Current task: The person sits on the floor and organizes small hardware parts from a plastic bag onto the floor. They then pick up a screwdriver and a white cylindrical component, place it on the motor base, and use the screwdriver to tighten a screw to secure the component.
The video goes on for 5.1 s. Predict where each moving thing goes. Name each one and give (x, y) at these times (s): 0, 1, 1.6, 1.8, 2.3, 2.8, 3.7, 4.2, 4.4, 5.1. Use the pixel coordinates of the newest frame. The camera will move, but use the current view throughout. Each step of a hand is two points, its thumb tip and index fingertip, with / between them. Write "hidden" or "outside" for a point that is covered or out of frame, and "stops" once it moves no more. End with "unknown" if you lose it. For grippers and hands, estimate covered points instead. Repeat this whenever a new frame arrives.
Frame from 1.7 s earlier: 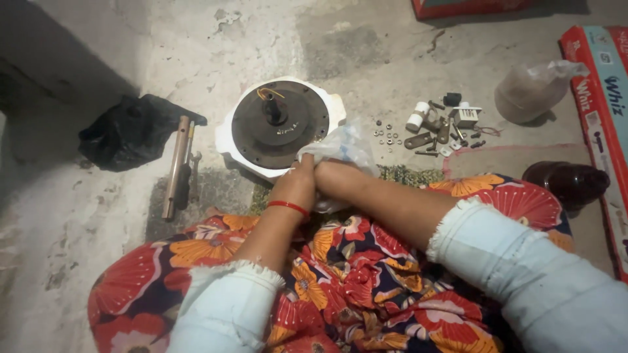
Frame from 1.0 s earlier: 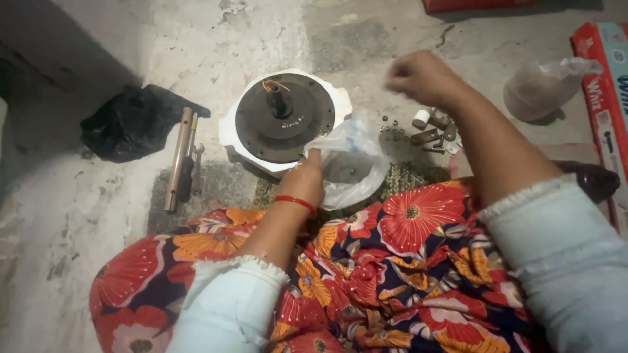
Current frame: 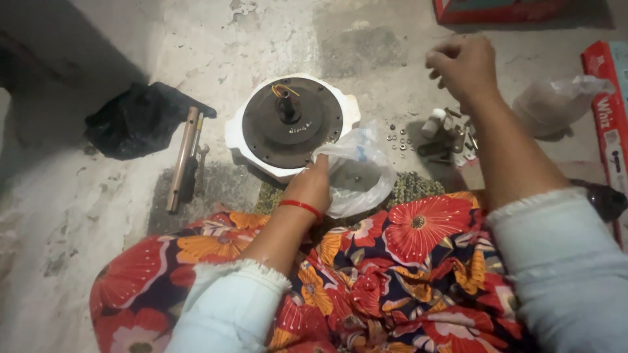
clear plastic bag: (357, 175) (341, 128) (536, 8) outside outside (616, 53) (567, 57) stops
left hand: (320, 186)/(322, 163) (335, 157)/(326, 131) (332, 150)/(324, 136) (335, 154)/(329, 141) (335, 158)/(331, 149) (330, 153)/(325, 142) (328, 147)/(323, 134) (247, 110)/(196, 74) (251, 109)/(219, 80) (270, 129)/(223, 92)
right hand: (428, 60)/(428, 61) (372, 164)/(366, 165) (556, 48)/(559, 39) outside (604, 67)/outside (556, 76)/(608, 47) (498, 23)/outside (378, 108)/(375, 59) (468, 79)/(489, 25) (533, 79)/(538, 73)

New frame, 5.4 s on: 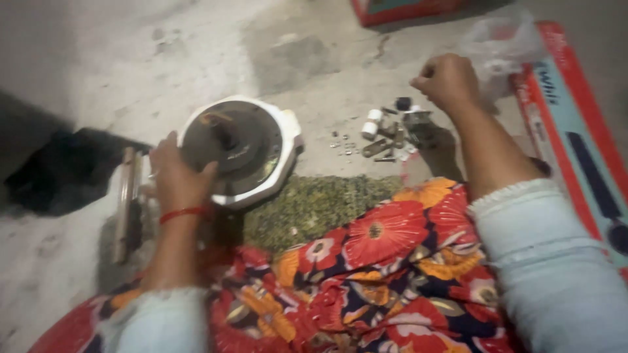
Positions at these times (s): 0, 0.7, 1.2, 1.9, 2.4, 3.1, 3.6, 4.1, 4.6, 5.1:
black-handled screwdriver: (136, 208) (136, 208) (141, 188) (137, 197) (122, 162) (279, 49) (408, 2) outside outside (410, 43)
white cylindrical capacitor with bracket: (372, 123) (372, 123) (372, 123) (372, 123) (372, 123) (372, 123) (380, 125) (387, 127) (389, 127) (313, 121)
left hand: (218, 161)/(172, 124) (225, 175)/(172, 149) (156, 193)/(132, 197) (148, 202)/(130, 214) (146, 173)/(136, 172) (287, 82)/(296, 82) (333, 93)/(309, 80) (390, 144)/(385, 124) (387, 139)/(392, 120) (305, 141)/(302, 95)
right hand: (417, 85)/(425, 83) (382, 141)/(390, 128) (381, 130)/(390, 123) (381, 129)/(382, 115) (381, 128)/(384, 114) (311, 134)/(302, 116) (370, 94)/(358, 85) (479, 20)/(483, 2) (455, 33)/(456, 23) (431, 47)/(429, 39)

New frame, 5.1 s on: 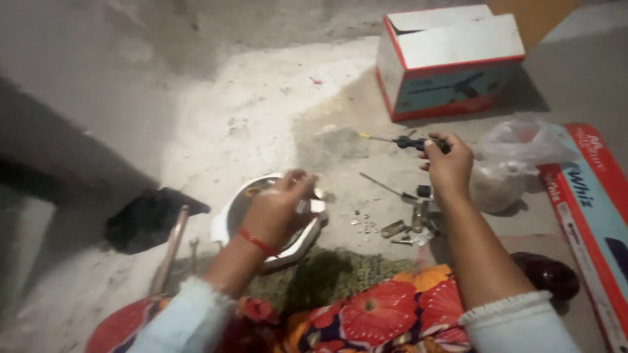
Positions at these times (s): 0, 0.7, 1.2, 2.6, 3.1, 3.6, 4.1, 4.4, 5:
black-handled screwdriver: (402, 142) (418, 183) (380, 205) (358, 204) (355, 204) (316, 194) (291, 219) (289, 218) (289, 213)
white cylindrical capacitor with bracket: (318, 200) (224, 200) (231, 195) (259, 180) (268, 188) (268, 188) (272, 210) (273, 218) (275, 214)
left hand: (310, 216)/(309, 180) (226, 210)/(217, 185) (226, 206)/(228, 186) (250, 188)/(253, 176) (254, 192)/(265, 184) (259, 205)/(273, 195) (270, 231)/(276, 227) (242, 208)/(241, 199) (261, 201)/(260, 183)
right hand: (428, 142)/(427, 136) (452, 154)/(450, 161) (397, 164)/(388, 167) (359, 164)/(352, 165) (354, 163)/(349, 165) (299, 202)/(301, 177) (286, 235)/(277, 209) (281, 235)/(275, 211) (280, 230)/(276, 202)

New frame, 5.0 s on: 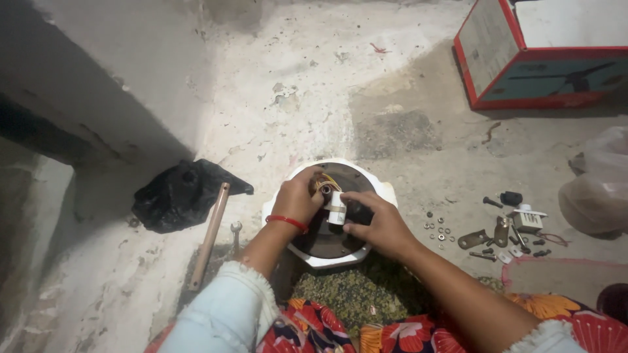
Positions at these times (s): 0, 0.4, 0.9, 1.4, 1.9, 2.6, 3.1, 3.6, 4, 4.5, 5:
black-handled screwdriver: (357, 211) (350, 209) (353, 196) (355, 197) (372, 212) (362, 184) (363, 186) (376, 215) (387, 213) (378, 187) (481, 164)
white cylindrical capacitor with bracket: (337, 209) (333, 210) (335, 207) (336, 209) (340, 197) (338, 194) (340, 198) (338, 213) (346, 211) (352, 202) (348, 202)
left hand: (320, 192)/(320, 169) (318, 186)/(312, 166) (317, 190)/(318, 181) (318, 188)/(322, 180) (317, 187)/(320, 184) (314, 194)/(307, 178) (312, 189)/(313, 189) (313, 186)/(313, 183) (298, 188)/(307, 182) (339, 230)/(325, 217) (326, 242)/(312, 220)
right hand: (346, 231)/(342, 196) (338, 226)/(334, 187) (337, 217)/(341, 182) (336, 218)/(334, 181) (345, 195)/(346, 184) (343, 190)/(343, 185) (343, 192)/(343, 190) (337, 215)/(338, 197) (349, 214)/(346, 195) (359, 200)/(363, 188) (463, 183)/(458, 166)

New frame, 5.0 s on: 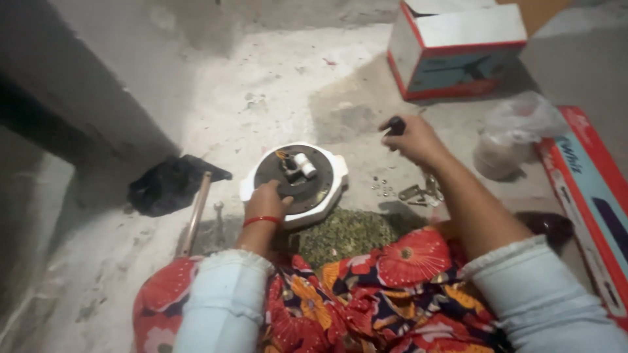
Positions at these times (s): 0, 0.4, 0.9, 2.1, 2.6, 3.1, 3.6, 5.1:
black-handled screwdriver: (397, 127) (455, 161) (462, 166) (477, 189) (456, 166) (392, 180) (359, 187) (351, 188)
left hand: (291, 200)/(279, 185) (291, 190)/(284, 182) (290, 183)/(280, 172) (285, 181)/(277, 174) (289, 182)/(279, 177) (289, 181)/(279, 176) (291, 184)/(281, 174) (291, 182)/(283, 167)
right hand: (387, 142)/(384, 132) (450, 175)/(450, 168) (461, 187)/(472, 180) (470, 200)/(480, 203) (456, 179)/(467, 177) (360, 178)/(359, 172) (321, 185)/(330, 175) (318, 184)/(321, 175)

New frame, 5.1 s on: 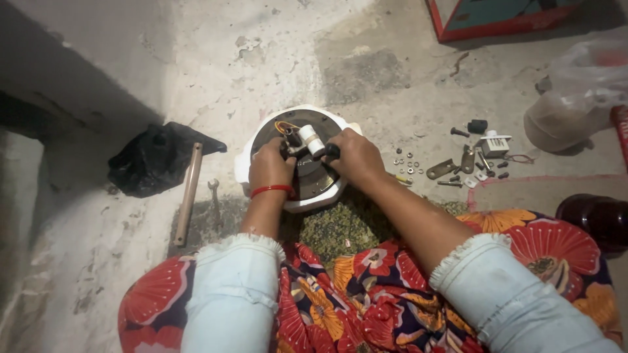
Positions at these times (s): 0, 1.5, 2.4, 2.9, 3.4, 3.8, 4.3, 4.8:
black-handled screwdriver: (365, 166) (335, 139) (329, 144) (329, 141) (321, 142) (319, 143) (315, 145) (352, 151)
white cylindrical capacitor with bracket: (311, 140) (307, 134) (307, 135) (309, 132) (305, 134) (304, 133) stops
small screw: hidden hidden (313, 157) (311, 157) (309, 155) (308, 153) (304, 154) (300, 153)
left hand: (293, 160)/(283, 140) (300, 159)/(288, 146) (302, 157)/(293, 148) stops
right hand: (326, 161)/(329, 149) (321, 147)/(322, 135) (317, 153)/(320, 144) (315, 149)/(321, 139) (312, 150)/(321, 142) (311, 149)/(320, 142) (310, 148)/(313, 141) (316, 150)/(313, 131)

